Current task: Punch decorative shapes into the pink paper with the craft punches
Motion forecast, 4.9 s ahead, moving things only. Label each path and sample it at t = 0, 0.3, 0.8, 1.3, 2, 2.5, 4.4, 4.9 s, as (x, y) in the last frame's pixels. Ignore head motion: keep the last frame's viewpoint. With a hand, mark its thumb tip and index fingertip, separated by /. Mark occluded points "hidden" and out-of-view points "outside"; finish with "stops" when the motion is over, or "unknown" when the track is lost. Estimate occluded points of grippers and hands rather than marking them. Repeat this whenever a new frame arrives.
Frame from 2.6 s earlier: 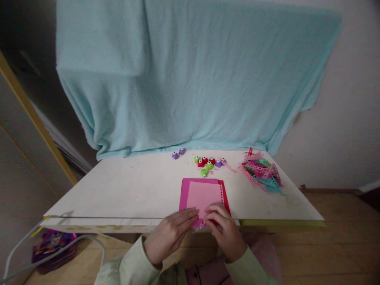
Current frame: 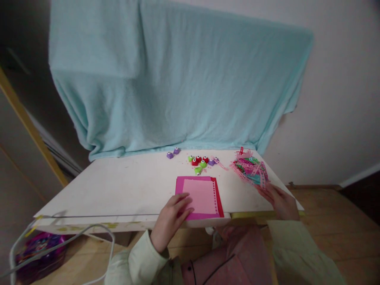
light pink paper sheet: (199, 196) (199, 196) (204, 200) (206, 199) (221, 230) (211, 231) (196, 236) (199, 236)
left hand: (190, 209)/(193, 201) (184, 206)/(194, 202) (204, 217)/(206, 204) (201, 217)/(206, 213) (198, 240)/(202, 218) (203, 229)/(196, 243) (190, 232)/(184, 252) unknown
right hand: (267, 186)/(264, 184) (263, 199)/(270, 186) (227, 220)/(220, 214) (236, 216)/(233, 199) (237, 218)/(231, 221) (238, 222)/(233, 220) (265, 172)/(263, 172) (249, 185)/(252, 172)

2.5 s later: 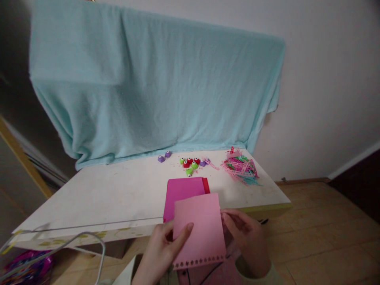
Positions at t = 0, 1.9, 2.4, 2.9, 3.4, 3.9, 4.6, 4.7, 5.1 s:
light pink paper sheet: (199, 229) (183, 234) (185, 234) (187, 234) (199, 258) (193, 233) (187, 192) stops
left hand: (191, 227)/(185, 242) (176, 231)/(171, 252) unknown
right hand: (223, 217)/(220, 216) (248, 168)/(248, 168) (233, 181)/(236, 169) (213, 250)/(202, 246) outside/(217, 273) unknown

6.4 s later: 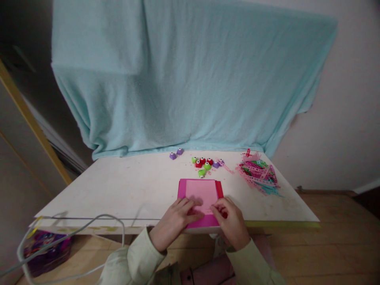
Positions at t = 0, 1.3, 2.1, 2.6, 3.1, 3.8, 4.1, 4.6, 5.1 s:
left hand: (197, 220)/(206, 217) (197, 212)/(204, 207) (200, 211)/(201, 209) (192, 212)/(199, 204) (185, 205)/(192, 203) (194, 226)/(204, 213) (194, 226)/(204, 214) (200, 210)/(198, 211) (199, 210)/(199, 208)
right hand: (216, 207)/(216, 209) (230, 225)/(224, 211) (220, 229)/(212, 213) (220, 229)/(212, 214) (219, 229)/(213, 213) (219, 225)/(213, 211) (216, 223)/(207, 213) (216, 231)/(207, 214) (217, 232)/(206, 214)

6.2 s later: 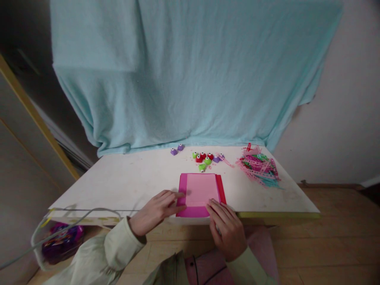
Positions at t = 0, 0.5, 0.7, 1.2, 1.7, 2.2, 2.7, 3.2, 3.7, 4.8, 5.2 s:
light pink paper sheet: (202, 189) (201, 189) (202, 189) (202, 189) (202, 189) (196, 196) (200, 196) stops
pink perforated paper strip: hidden hidden hidden hidden hidden hidden (192, 213) (190, 209) (191, 210) (195, 211) (207, 213)
left hand: (176, 209)/(187, 208) (191, 220)/(203, 210) (190, 220)/(203, 209) (191, 220)/(202, 207) (177, 218)/(189, 208) (176, 209)/(178, 205) (182, 196)/(188, 191) (184, 201)/(188, 195) (183, 200)/(189, 195) (188, 205)/(188, 196) (187, 204)/(190, 196)
right hand: (216, 220)/(206, 206) (212, 222)/(204, 207) (212, 220)/(204, 207) (222, 220)/(214, 207) (223, 220)/(217, 208) (226, 221)/(224, 206) (190, 215)/(188, 211) (187, 206)/(185, 209) (186, 205)/(181, 210) (193, 209)/(190, 211) (208, 223)/(201, 213)

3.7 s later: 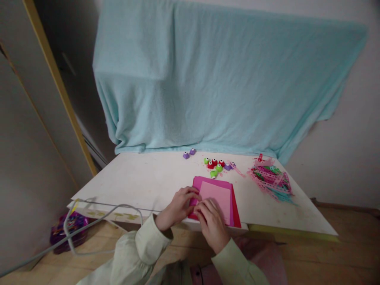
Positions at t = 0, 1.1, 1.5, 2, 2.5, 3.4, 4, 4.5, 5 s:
light pink paper sheet: (214, 202) (215, 201) (215, 202) (215, 201) (215, 201) (215, 202) (215, 201) (218, 204) (243, 231)
pink perforated paper strip: (205, 216) (209, 218) (222, 221) (213, 225) (225, 215) (239, 233) (285, 202) (281, 183) hidden
left hand: (196, 205)/(202, 200) (201, 210)/(201, 201) (200, 209)/(203, 202) (198, 210)/(211, 204) (198, 210)/(211, 204) (197, 210)/(211, 203) (206, 219)/(212, 201) (207, 220)/(214, 212) (217, 254)/(236, 244)
right hand: (200, 211)/(196, 215) (208, 216)/(204, 218) (222, 232)/(216, 221) (218, 223)/(217, 226) (231, 228)/(227, 207) (237, 232)/(233, 234) (282, 207)/(279, 199) (274, 198)/(277, 187) (259, 226)/(250, 211)

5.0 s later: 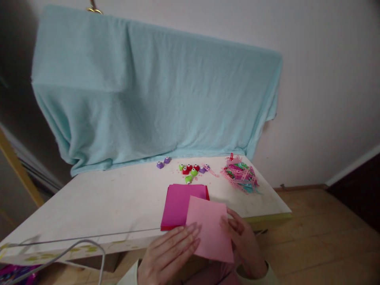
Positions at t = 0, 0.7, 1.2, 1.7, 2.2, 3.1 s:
light pink paper sheet: (209, 229) (251, 207) (249, 213) (235, 231) (237, 233) (233, 238)
left hand: (182, 260)/(201, 244) (254, 233)/(252, 251) (228, 223)/(229, 231) (210, 203)/(212, 205) (212, 206)/(212, 197) (211, 205)/(212, 200)
right hand: (223, 220)/(218, 208) (272, 237)/(271, 225) (267, 249)/(267, 229) (265, 254)/(258, 233) (266, 256)/(260, 235) (256, 250)/(254, 238)

